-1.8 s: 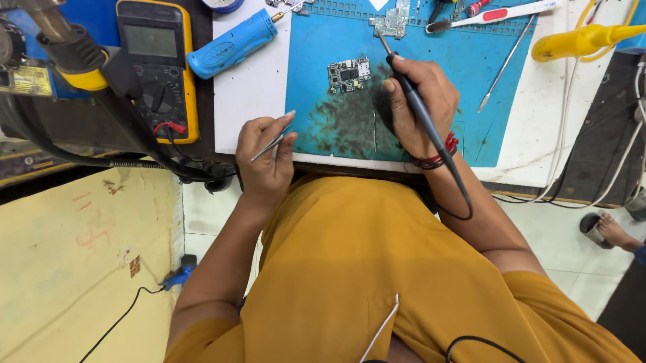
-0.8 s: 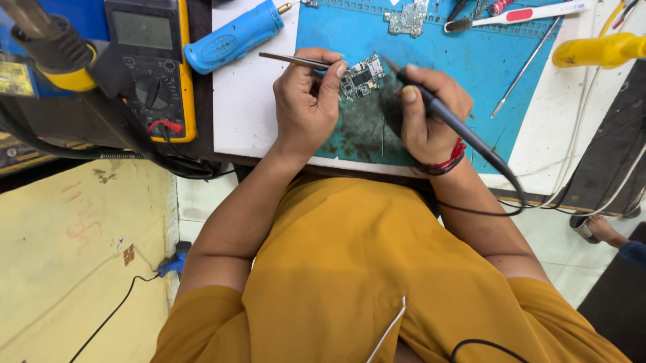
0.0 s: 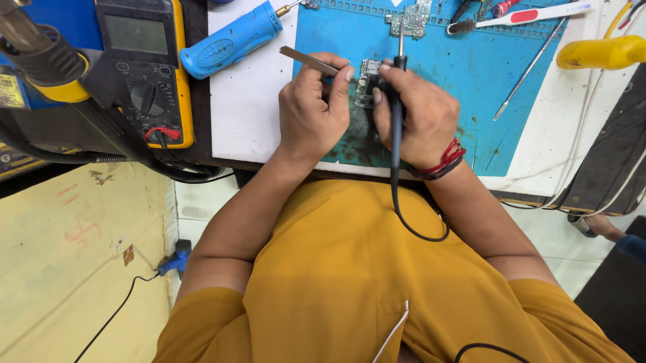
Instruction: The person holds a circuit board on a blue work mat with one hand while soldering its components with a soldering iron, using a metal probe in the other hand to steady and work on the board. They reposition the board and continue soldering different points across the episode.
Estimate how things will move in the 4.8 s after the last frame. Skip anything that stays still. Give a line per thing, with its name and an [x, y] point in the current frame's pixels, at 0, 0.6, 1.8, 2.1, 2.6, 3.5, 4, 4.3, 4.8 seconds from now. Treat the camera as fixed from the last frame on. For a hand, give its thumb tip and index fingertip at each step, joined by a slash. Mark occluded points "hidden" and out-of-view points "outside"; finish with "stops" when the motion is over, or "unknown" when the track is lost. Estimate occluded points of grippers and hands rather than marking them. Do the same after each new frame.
dark gray soldering iron: [397, 109] [437, 135] [431, 142] [431, 143] [429, 142] [429, 143] [429, 142] [431, 143] [436, 141]
left hand: [349, 68]/[341, 65] [352, 70]/[346, 67] [357, 76]/[350, 73] stops
right hand: [380, 91]/[383, 70] [400, 101]/[405, 97] [392, 102]/[397, 103] [391, 104]/[396, 104] [389, 103]/[394, 102] [388, 105]/[394, 104] [388, 104]/[394, 104] [389, 104]/[395, 104] [398, 99]/[399, 95]

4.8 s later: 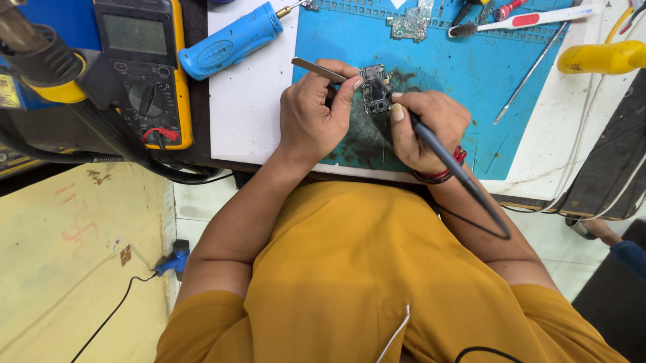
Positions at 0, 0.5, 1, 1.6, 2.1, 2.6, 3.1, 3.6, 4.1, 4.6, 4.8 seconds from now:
small circuit board with black chip: [376, 89] [358, 80] [368, 78] stops
dark gray soldering iron: [436, 144] [383, 105] [427, 142] [430, 150] stops
metal tweezers: [325, 72] [302, 63] [311, 63] [319, 66] stops
left hand: [358, 76]/[351, 75] [344, 67]/[337, 61] [345, 68]/[338, 64] [353, 71]/[347, 71] stops
right hand: [398, 101]/[399, 97] [374, 96]/[373, 61] [392, 111]/[401, 104] [388, 115]/[396, 117] stops

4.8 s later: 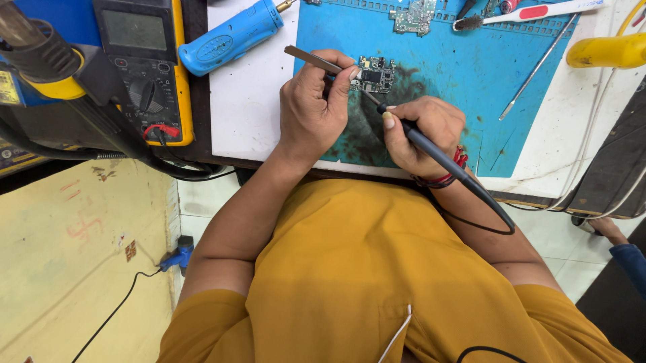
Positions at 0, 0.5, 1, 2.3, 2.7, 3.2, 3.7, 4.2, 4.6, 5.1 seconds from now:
small circuit board with black chip: [371, 76] [372, 76] [372, 75] [363, 64] stops
dark gray soldering iron: [429, 148] [429, 148] [432, 147] [426, 120] [432, 144] [431, 143] stops
right hand: [388, 111]/[396, 113] [389, 111]/[399, 114] [390, 109]/[400, 113] [395, 90]/[408, 63] [397, 108]/[404, 109] [395, 106]/[403, 110] stops

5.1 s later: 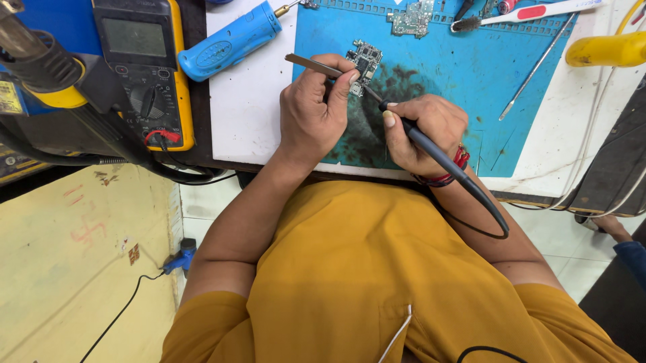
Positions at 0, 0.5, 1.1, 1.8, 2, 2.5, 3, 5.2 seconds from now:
left hand: [354, 69]/[347, 68] [355, 70]/[348, 69] [355, 70]/[350, 67] [355, 71]/[349, 69] [355, 70]/[349, 69] [356, 70]/[349, 69] [354, 70]/[348, 69] outside
right hand: [390, 108]/[398, 110] [389, 109]/[399, 110] [392, 109]/[399, 112] [392, 109]/[399, 113] [392, 109]/[399, 113] [394, 109]/[401, 113] [393, 110]/[399, 111] [389, 99]/[405, 91]

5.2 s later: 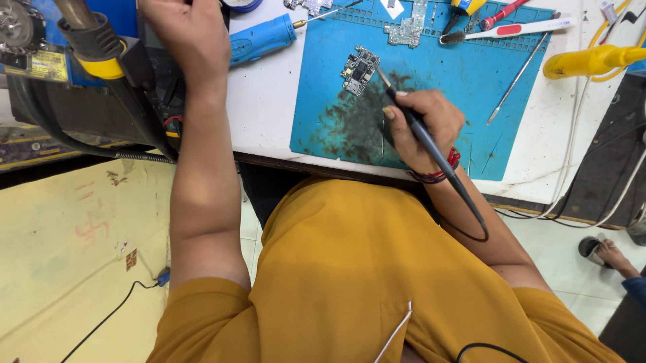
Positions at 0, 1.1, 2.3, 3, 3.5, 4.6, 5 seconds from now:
dark gray soldering iron: [424, 137] [434, 141] stops
left hand: outside/[194, 3] [354, 79]/[349, 76] stops
right hand: [387, 105]/[401, 98] [395, 109]/[398, 112] stops

